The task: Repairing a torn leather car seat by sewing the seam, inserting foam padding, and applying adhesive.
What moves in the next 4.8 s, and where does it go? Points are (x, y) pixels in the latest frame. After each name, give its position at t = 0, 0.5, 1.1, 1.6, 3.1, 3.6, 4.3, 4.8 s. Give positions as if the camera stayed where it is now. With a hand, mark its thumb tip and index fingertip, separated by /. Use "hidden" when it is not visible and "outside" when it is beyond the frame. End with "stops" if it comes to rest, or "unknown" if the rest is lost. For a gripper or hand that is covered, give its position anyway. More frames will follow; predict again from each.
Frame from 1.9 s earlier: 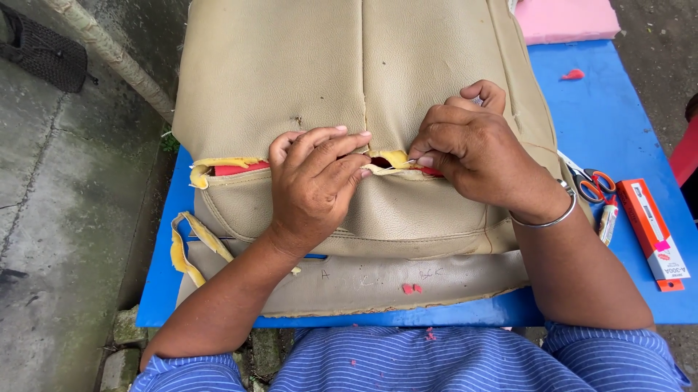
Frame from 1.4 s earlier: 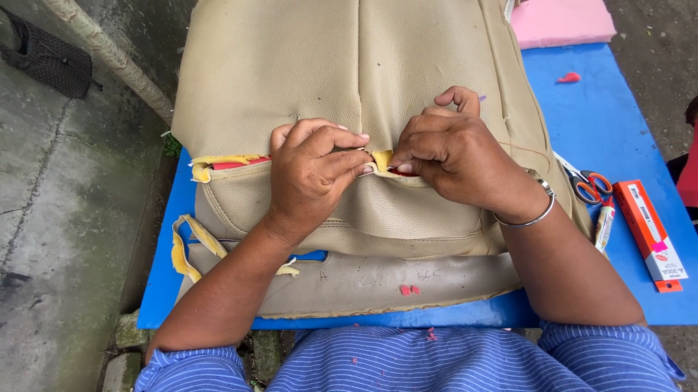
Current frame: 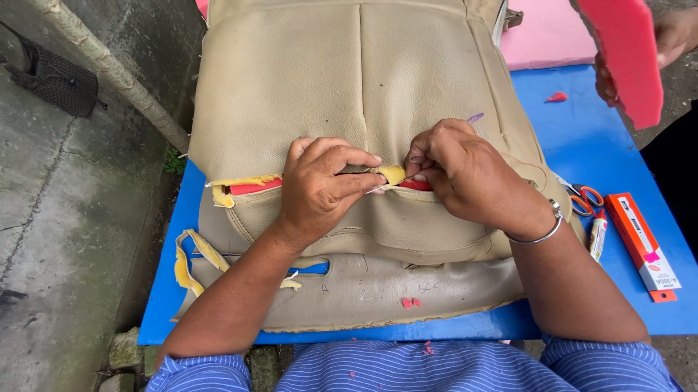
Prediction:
beige leather seat cover: (360, 128) (364, 125) (364, 129) (363, 131) (360, 128) (362, 130) (356, 136) (346, 140)
sewing needle with brown thread: (380, 188) (387, 186) (374, 187) (319, 170) hidden hidden (431, 150) (357, 189)
left hand: (383, 178)/(384, 184) (381, 182)/(382, 189) (367, 184)/(369, 189) (314, 166)/(312, 165) (395, 200)/(396, 168) (396, 203)/(398, 171) (350, 218)/(353, 172) (305, 195)/(300, 194)
right hand: (432, 165)/(420, 164) (422, 173)/(400, 162) (431, 155)/(417, 147) (425, 156)/(412, 149) unknown

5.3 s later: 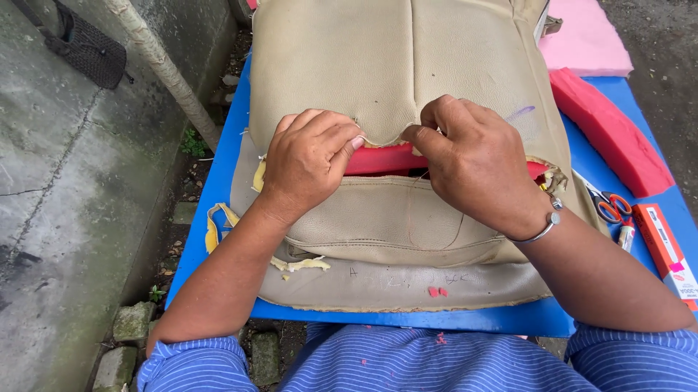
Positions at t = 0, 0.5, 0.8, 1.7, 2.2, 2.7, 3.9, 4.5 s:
sewing needle with brown thread: (414, 223) (417, 235) (417, 235) (429, 228) (427, 205) (384, 132) (391, 169) (395, 107)
left hand: (356, 137)/(361, 137) (357, 135)/(358, 137) (358, 138)/(357, 142) (357, 205)/(356, 177) (358, 172)/(360, 168) (354, 156)/(351, 162) (335, 179)/(326, 172) (333, 170)/(329, 161)
right hand: (442, 130)/(410, 132) (412, 124)/(405, 133) (401, 125)/(397, 139) (401, 127)/(386, 144) (401, 121)/(389, 133) (413, 115)/(391, 123) (388, 179)/(398, 159) (428, 113)/(395, 107)

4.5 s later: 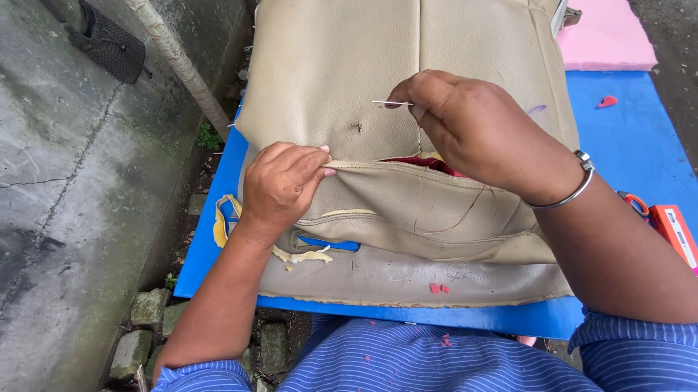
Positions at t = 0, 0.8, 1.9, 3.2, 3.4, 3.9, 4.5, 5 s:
sewing needle with brown thread: (390, 102) (491, 168) hidden hidden hidden (299, 152) (314, 140) (314, 138)
left hand: (333, 165)/(328, 156) (331, 168)/(320, 158) (308, 166)/(306, 163) (287, 153)/(288, 144) (286, 150)/(288, 147) (290, 150)/(291, 149) (297, 186)/(282, 167) (287, 172)/(280, 176)
right hand: (423, 108)/(391, 102) (365, 146)/(358, 145) (349, 134)/(341, 144) (328, 142)/(333, 147) (333, 141)/(333, 149) (313, 141)/(311, 152) (336, 122)/(328, 133) (327, 128)/(328, 125)

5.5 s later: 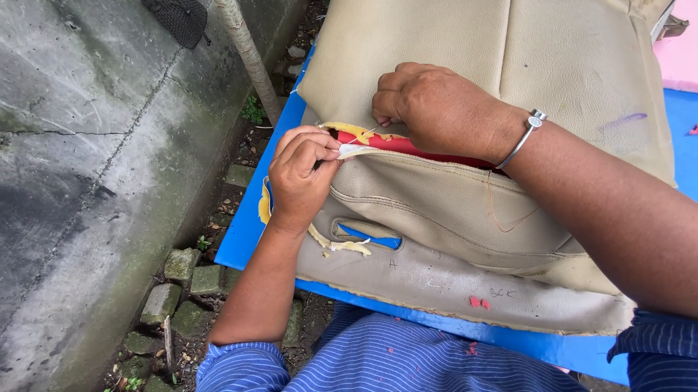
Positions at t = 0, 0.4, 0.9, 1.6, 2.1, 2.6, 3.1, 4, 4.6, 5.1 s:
beige leather seat cover: (491, 131) (491, 129) (492, 130) (495, 132) (491, 134) (486, 138) (484, 114) stops
sewing needle with brown thread: (365, 134) (368, 135) (374, 134) (409, 106) (404, 129) (404, 143) (453, 121) outside (566, 134) (566, 209)
white fabric strap: (349, 151) (357, 151) (362, 150) (372, 154) (369, 169) (309, 148) (300, 151) (369, 99) stops
left hand: (347, 148)/(331, 158) (348, 148)/(337, 160) (360, 142)/(346, 146) (369, 169)/(350, 150) (384, 179)/(357, 166) (253, 149)/(263, 149) (261, 155)/(252, 156) (507, 147)/(518, 144) (580, 63)/(585, 79) (581, 70)/(591, 109)
right hand: (387, 125)/(385, 123) (386, 128)/(384, 124) (380, 131)/(377, 133) (443, 95)/(436, 99) (432, 134)/(435, 133) (438, 139)/(434, 145) (475, 140)/(471, 144) unknown

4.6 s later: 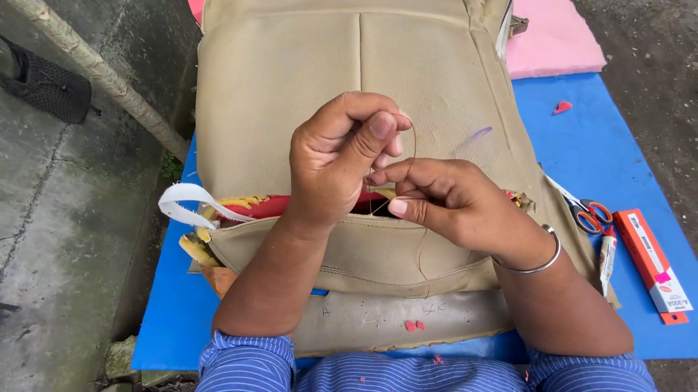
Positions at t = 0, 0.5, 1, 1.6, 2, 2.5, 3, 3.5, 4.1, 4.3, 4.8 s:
sewing needle with brown thread: (412, 174) (428, 249) (517, 181) (619, 152) (585, 146) (553, 144) (622, 154) (537, 167) (528, 126) (648, 84) (604, 104)
left hand: (386, 120)/(403, 128) (405, 114)/(437, 138) (439, 148)/(443, 155) (500, 247)/(510, 174) (437, 192)/(437, 213) (283, 78)/(303, 98) (491, 242)/(493, 200) (425, 186)/(434, 157) (346, 108)/(346, 95) (478, 222)/(469, 154) (400, 158)/(402, 174)
right hand: (393, 207)/(371, 183) (397, 231)/(392, 240) (629, 193)/(593, 187) (570, 187)/(544, 182) (665, 126)/(640, 103) (638, 145)/(612, 113) (571, 199)/(560, 191) outside/(672, 157) outside (585, 143)/(587, 127) (587, 132)/(580, 119)

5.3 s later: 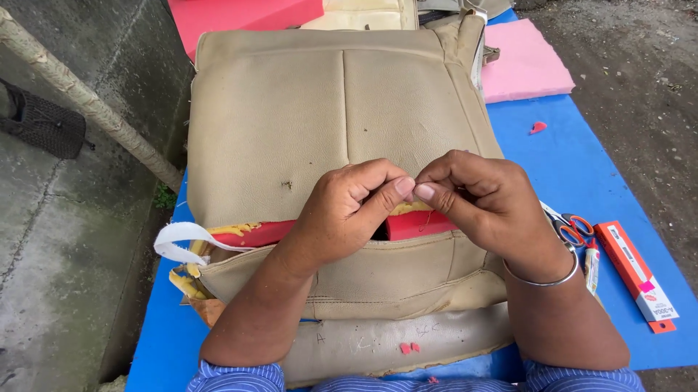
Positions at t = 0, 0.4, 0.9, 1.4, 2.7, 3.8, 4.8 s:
sewing needle with brown thread: (416, 187) (511, 162) (446, 157) (415, 180) (415, 188) (432, 169) (424, 186)
left hand: (407, 184)/(407, 198) (372, 168)/(378, 186) (365, 162)/(371, 179) (398, 177)/(402, 192) (406, 184)/(404, 189) (411, 178)/(416, 167) (413, 194)/(408, 195)
right hand: (421, 193)/(417, 193) (534, 121)/(537, 131) (559, 94)/(565, 77) (419, 195)/(411, 176) (424, 188)/(427, 193) (449, 175)/(453, 181) (435, 185)/(438, 192)

